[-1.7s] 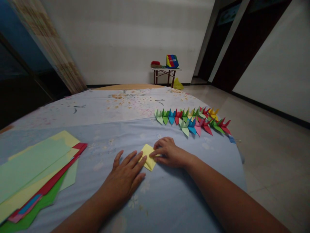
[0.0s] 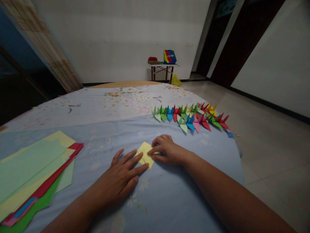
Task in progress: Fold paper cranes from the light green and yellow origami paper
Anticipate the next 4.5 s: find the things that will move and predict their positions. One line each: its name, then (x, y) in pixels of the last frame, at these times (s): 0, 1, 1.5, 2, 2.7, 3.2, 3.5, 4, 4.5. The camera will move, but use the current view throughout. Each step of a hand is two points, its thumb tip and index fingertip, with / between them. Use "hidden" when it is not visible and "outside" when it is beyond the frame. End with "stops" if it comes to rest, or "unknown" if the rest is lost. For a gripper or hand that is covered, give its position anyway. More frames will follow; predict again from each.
left hand: (137, 178)/(149, 167) (135, 184)/(151, 171) (136, 180)/(148, 163) (137, 181)/(148, 165) (141, 179)/(152, 163) (141, 180)/(152, 163) (141, 179)/(152, 163) (137, 176)/(144, 158) (134, 176)/(145, 158)
right hand: (153, 158)/(149, 156) (152, 159)/(148, 156) (152, 159)/(148, 156) (152, 159)/(146, 155) (149, 153)/(149, 150) (151, 144)/(149, 143) (146, 155)/(143, 153) (146, 155)/(143, 154) (146, 158)/(142, 158)

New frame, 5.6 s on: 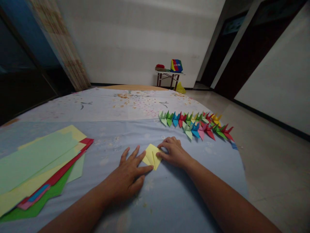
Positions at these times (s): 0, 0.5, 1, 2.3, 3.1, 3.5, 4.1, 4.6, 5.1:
folded yellow origami paper: (152, 157) (152, 156) (149, 159) (150, 165) (151, 165) stops
left hand: (140, 176)/(153, 168) (142, 161)/(147, 153) (143, 153)/(144, 150) (144, 156)/(144, 156) (143, 158)/(146, 157) (144, 159)/(147, 158) (144, 164)/(149, 161) (142, 166)/(149, 159) (142, 167)/(150, 158)
right hand: (157, 154)/(157, 149) (155, 154)/(156, 149) (152, 153)/(151, 152) (150, 155)/(151, 155) (154, 155)/(151, 156) (155, 155)/(150, 156) (157, 160)/(151, 161) (158, 162)/(148, 159) (160, 160)/(150, 157)

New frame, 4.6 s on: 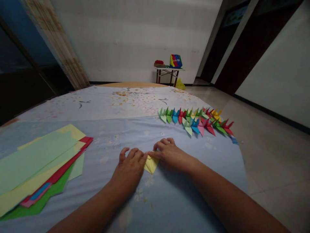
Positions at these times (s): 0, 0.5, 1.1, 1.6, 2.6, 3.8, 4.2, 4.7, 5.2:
folded yellow origami paper: (151, 164) (152, 163) (152, 162) (152, 161) (145, 152) (153, 160) stops
left hand: (142, 163)/(149, 156) (141, 164)/(150, 155) (141, 166)/(150, 158) (139, 165)/(149, 151) (147, 150)/(144, 143) (147, 161)/(151, 159) (147, 160)/(152, 156) (148, 165)/(152, 163) (148, 167)/(154, 164)
right hand: (158, 158)/(148, 155) (160, 156)/(149, 154) (162, 154)/(154, 154) (161, 151)/(154, 147) (153, 153)/(147, 148) (156, 149)/(151, 146) (164, 162)/(157, 157) (158, 156)/(155, 155) (157, 156)/(159, 155)

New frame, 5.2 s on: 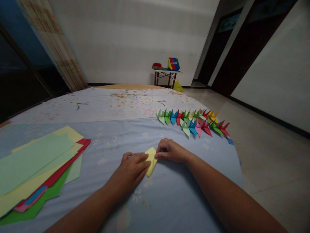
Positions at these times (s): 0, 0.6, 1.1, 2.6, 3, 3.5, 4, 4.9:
left hand: (146, 169)/(153, 165) (145, 171)/(155, 168) (147, 172)/(155, 169) (143, 178)/(153, 174) (145, 177)/(154, 176) (146, 178)/(154, 177) (145, 179)/(155, 177) (136, 181)/(148, 186)
right hand: (155, 157)/(157, 156) (153, 157)/(155, 156) (153, 156)/(156, 153) (156, 156)/(158, 154) (157, 156)/(158, 154) (156, 152)/(159, 148) (154, 160)/(159, 150) (158, 157)/(159, 151)

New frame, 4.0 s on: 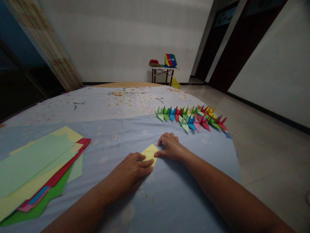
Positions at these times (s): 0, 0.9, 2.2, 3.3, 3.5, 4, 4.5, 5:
folded yellow origami paper: (150, 155) (151, 156) (150, 154) (148, 149) (147, 149) (151, 150) (153, 152) (153, 152)
left hand: (146, 175)/(156, 172) (138, 177)/(149, 181) (144, 162)/(149, 156) (143, 156)/(145, 155) (144, 153)/(145, 155) (146, 150)/(145, 152) (149, 150)/(149, 150) (149, 150)/(148, 151)
right hand: (154, 156)/(159, 146) (158, 153)/(159, 147) (152, 146)/(153, 144) (151, 158)/(151, 159) (151, 159)/(151, 159) (155, 150)/(148, 145) (156, 152)/(153, 148) (156, 153)/(153, 149)

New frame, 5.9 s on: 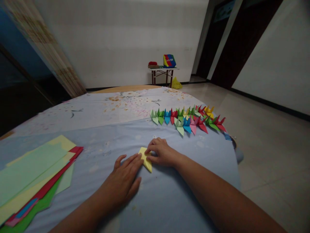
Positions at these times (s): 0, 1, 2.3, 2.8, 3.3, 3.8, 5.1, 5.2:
left hand: (138, 177)/(146, 161) (142, 181)/(148, 164) (135, 185)/(150, 172) (135, 186)/(150, 172) (132, 191)/(152, 179) (131, 195)/(149, 174) (129, 189)/(149, 173) (130, 187)/(149, 170)
right hand: (147, 159)/(145, 155) (148, 165)/(146, 155) (148, 166)/(147, 155) (148, 166)/(147, 155) (148, 166)/(147, 155) (148, 166)/(147, 155) (146, 170)/(146, 155) (146, 170)/(147, 155)

